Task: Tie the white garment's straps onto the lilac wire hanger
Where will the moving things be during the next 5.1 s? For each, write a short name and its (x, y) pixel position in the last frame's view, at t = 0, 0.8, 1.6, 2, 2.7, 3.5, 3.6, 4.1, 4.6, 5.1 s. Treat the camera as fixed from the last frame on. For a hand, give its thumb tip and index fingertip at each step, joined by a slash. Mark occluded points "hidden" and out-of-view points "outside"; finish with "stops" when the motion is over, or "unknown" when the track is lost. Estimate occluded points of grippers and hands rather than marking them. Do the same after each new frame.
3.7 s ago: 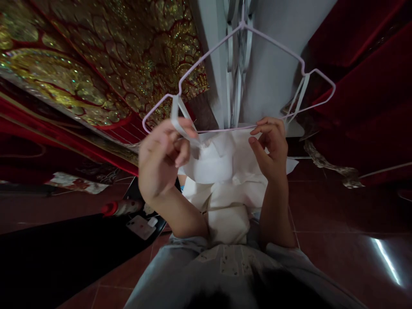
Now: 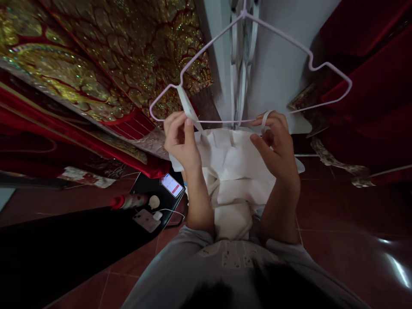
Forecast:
lilac wire hanger: (247, 77) (241, 77) (241, 78) (241, 77) (244, 77) (243, 76) (238, 77) (235, 77) (240, 78) (242, 77)
right hand: (249, 136)/(249, 127) (335, 92)/(346, 82) (276, 130)/(293, 118) (272, 126)/(283, 124) (249, 141)/(261, 117) (244, 141)/(253, 120) (240, 143)/(248, 121) (281, 114)/(280, 110) (326, 100)/(348, 69) (331, 114)/(382, 74)

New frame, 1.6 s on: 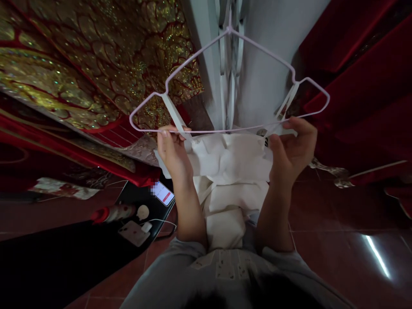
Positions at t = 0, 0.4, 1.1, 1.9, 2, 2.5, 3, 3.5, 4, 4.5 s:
lilac wire hanger: (230, 89) (230, 89) (233, 89) (232, 87) (228, 88) (225, 89) (229, 89) (231, 89) (239, 88) (239, 88)
left hand: (163, 127)/(176, 137) (164, 126)/(179, 137) (166, 125)/(179, 135) (119, 135)/(129, 123) (144, 132)/(155, 127) (161, 126)/(175, 137) (165, 127)/(176, 136) (164, 121)/(175, 137) (166, 118)/(176, 135) (174, 130)/(175, 132)
right hand: (265, 138)/(279, 127) (261, 134)/(271, 131) (240, 149)/(251, 125) (235, 148)/(244, 127) (231, 150)/(239, 129) (269, 123)/(268, 119) (307, 111)/(323, 84) (313, 123)/(351, 90) (330, 129)/(362, 99) (251, 134)/(265, 110)

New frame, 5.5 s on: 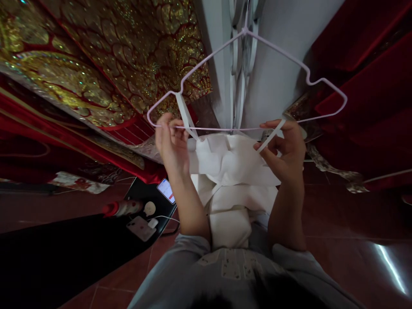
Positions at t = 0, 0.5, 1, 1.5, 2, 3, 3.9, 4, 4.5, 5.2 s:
lilac wire hanger: (246, 88) (246, 88) (247, 88) (244, 90) (245, 88) (237, 87) (255, 87) (254, 89) (255, 87) (243, 87)
left hand: (159, 112)/(167, 118) (156, 120)/(176, 134) (161, 122)/(178, 136) (200, 130)/(204, 143) (149, 124)/(151, 117) (172, 119)/(182, 135) (149, 127)/(148, 124) (161, 117)/(155, 111) (168, 106)/(167, 111) (178, 120)/(190, 134)
right hand: (249, 146)/(263, 131) (320, 105)/(336, 95) (299, 122)/(313, 102) (244, 146)/(245, 131) (247, 142)/(247, 128) (326, 96)/(363, 61) (264, 137)/(271, 115) (259, 138)/(269, 117) (257, 139)/(263, 120) (293, 97)/(314, 86)

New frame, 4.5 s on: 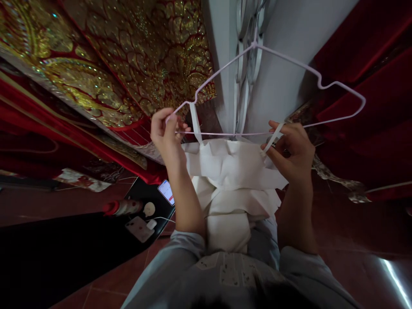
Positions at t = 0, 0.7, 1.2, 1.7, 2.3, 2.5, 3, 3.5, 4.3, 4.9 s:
lilac wire hanger: (257, 95) (247, 95) (245, 97) (245, 97) (243, 96) (244, 97) (246, 96) (249, 97) (257, 96) (248, 96)
white ruffled garment with straps: (232, 187) (238, 181) (236, 185) (233, 183) (236, 185) (237, 186) (237, 182) (237, 186) (232, 187) (233, 187)
left hand: (174, 110)/(173, 115) (183, 124)/(193, 137) (184, 125)/(196, 138) (121, 110)/(149, 103) (166, 120)/(188, 144) (167, 120)/(188, 144) (169, 116)/(186, 142) (177, 120)/(192, 142) (142, 130)/(133, 120) (186, 108)/(184, 110)
right hand: (259, 144)/(265, 126) (295, 105)/(315, 95) (246, 152)/(246, 137) (249, 149)/(245, 137) (293, 136)/(299, 124) (291, 127)/(288, 118) (310, 116)/(342, 83) (272, 141)/(279, 122) (274, 146)/(295, 114) (264, 146)/(279, 121)

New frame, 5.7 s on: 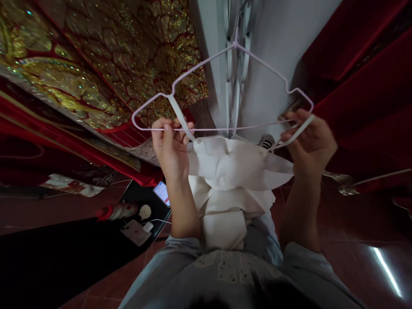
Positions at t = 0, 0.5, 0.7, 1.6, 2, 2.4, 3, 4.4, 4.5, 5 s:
lilac wire hanger: (229, 93) (232, 95) (234, 95) (240, 95) (229, 94) (225, 95) (230, 95) (243, 95) (241, 94) (235, 93)
left hand: (171, 119)/(170, 125) (169, 119)/(168, 127) (168, 118)/(169, 125) (129, 123)/(133, 110) (168, 126)/(180, 131) (167, 125)/(180, 137) (170, 124)/(179, 140) (154, 105)/(155, 101) (152, 113)/(155, 110) (161, 119)/(173, 135)
right hand: (282, 135)/(297, 115) (297, 95)/(301, 91) (331, 98)/(329, 95) (252, 152)/(249, 132) (247, 153)/(243, 133) (269, 133)/(265, 130) unknown

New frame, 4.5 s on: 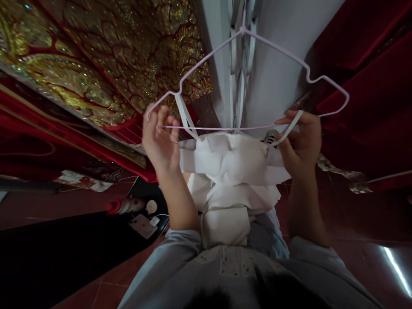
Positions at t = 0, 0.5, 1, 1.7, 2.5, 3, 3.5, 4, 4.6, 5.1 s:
lilac wire hanger: (246, 87) (240, 86) (241, 86) (240, 88) (235, 86) (236, 86) (246, 85) (242, 86) stops
left hand: (155, 109)/(158, 106) (163, 115)/(176, 131) (170, 116)/(181, 133) (206, 128)/(207, 143) (176, 116)/(187, 131) (177, 118)/(187, 134) (186, 118)/(193, 135) (188, 117)/(193, 135) (144, 119)/(138, 114) (168, 96)/(172, 102)
right hand: (269, 139)/(283, 118) (322, 117)/(349, 99) (317, 99)/(337, 85) (245, 143)/(244, 129) (254, 141)/(254, 126) (322, 82)/(310, 77) (275, 122)/(277, 92) (263, 136)/(265, 118) (266, 135)/(261, 120) (258, 141)/(258, 125)

